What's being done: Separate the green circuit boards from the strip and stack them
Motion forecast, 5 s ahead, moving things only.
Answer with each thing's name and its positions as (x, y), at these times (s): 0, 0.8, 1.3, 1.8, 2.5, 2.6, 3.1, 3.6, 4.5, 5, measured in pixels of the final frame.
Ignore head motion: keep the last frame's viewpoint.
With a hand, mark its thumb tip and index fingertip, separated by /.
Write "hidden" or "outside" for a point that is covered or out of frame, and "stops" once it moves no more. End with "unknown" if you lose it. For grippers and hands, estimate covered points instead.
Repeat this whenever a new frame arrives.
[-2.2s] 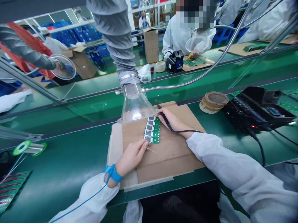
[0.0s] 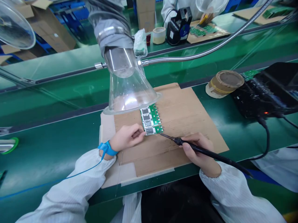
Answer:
black soldering iron: (191, 146) (186, 148) (185, 147) (189, 145) (188, 131) (186, 131) (182, 133) (183, 133) (193, 118) (182, 122)
green circuit board with display: (152, 123) (152, 123) (152, 123) (152, 123) (152, 122) (152, 122) (152, 122) (152, 122) (156, 130) (156, 130)
thin solder wire: (146, 130) (148, 128) (149, 128) (148, 127) (148, 127) (148, 126) (148, 126) (148, 127) (142, 118) (145, 121)
left hand: (145, 132)/(141, 135) (146, 135)/(140, 139) (147, 136)/(141, 141) (145, 134)/(142, 138) (148, 128)/(144, 131) (148, 128)/(144, 132) (148, 128)/(145, 132) (147, 128)/(144, 132) (144, 119)/(141, 121) (143, 120)/(138, 125)
right hand: (181, 142)/(183, 141) (176, 143)/(177, 142) (176, 143)/(177, 142) (180, 141)/(181, 140) (178, 127)/(179, 127) (178, 129)/(179, 128) (174, 131)/(174, 130) (175, 131)/(175, 130) (185, 113)/(184, 116) (173, 120)/(174, 121)

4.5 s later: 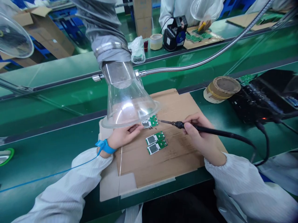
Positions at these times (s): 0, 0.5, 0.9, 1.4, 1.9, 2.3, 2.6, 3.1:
black soldering iron: (192, 127) (181, 131) (178, 131) (182, 129) (178, 131) (179, 131) (183, 128) (185, 124)
green circuit board with display: (150, 123) (150, 124) (150, 124) (150, 124) (150, 125) (150, 124) (150, 124) (151, 132)
right hand: (183, 122)/(183, 125) (172, 128)/(173, 129) (170, 129)/(171, 130) (175, 126)/(175, 126) (171, 129)/(171, 130) (172, 128)/(172, 129) (176, 124)/(176, 126) (179, 119)/(178, 122)

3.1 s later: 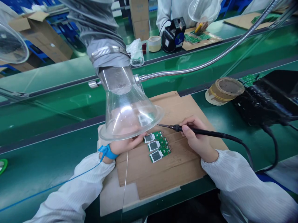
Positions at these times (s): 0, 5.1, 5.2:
black soldering iron: (189, 129) outside outside
left hand: (143, 135)/(145, 135) (142, 121)/(143, 116) (143, 120)/(143, 116)
right hand: (182, 124)/(181, 127) outside outside

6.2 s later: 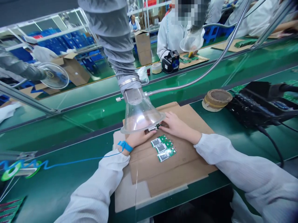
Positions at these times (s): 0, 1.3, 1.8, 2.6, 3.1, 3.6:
green circuit board with display: (166, 154) (166, 154) (167, 155) (156, 133) (93, 115) (95, 118)
green circuit board with display: (163, 147) (163, 146) (158, 131) (156, 131) (92, 114) (94, 117)
green circuit board with display: (159, 141) (157, 129) (157, 129) (156, 129) (92, 113) (93, 116)
green circuit board with display: (154, 128) (157, 127) (157, 128) (155, 127) (91, 111) (92, 115)
green circuit board with display: (153, 125) (156, 126) (156, 126) (155, 126) (90, 110) (91, 113)
left hand: (155, 131)/(155, 124) (154, 132)/(155, 126) (156, 132)/(155, 125) (157, 137)/(157, 126) (97, 116)/(90, 112) (87, 132)/(87, 129)
right hand: (160, 126)/(161, 125) (165, 144)/(168, 141) (167, 152)/(171, 145) (164, 129)/(164, 126) (165, 130)/(166, 132) (168, 130)/(176, 134)

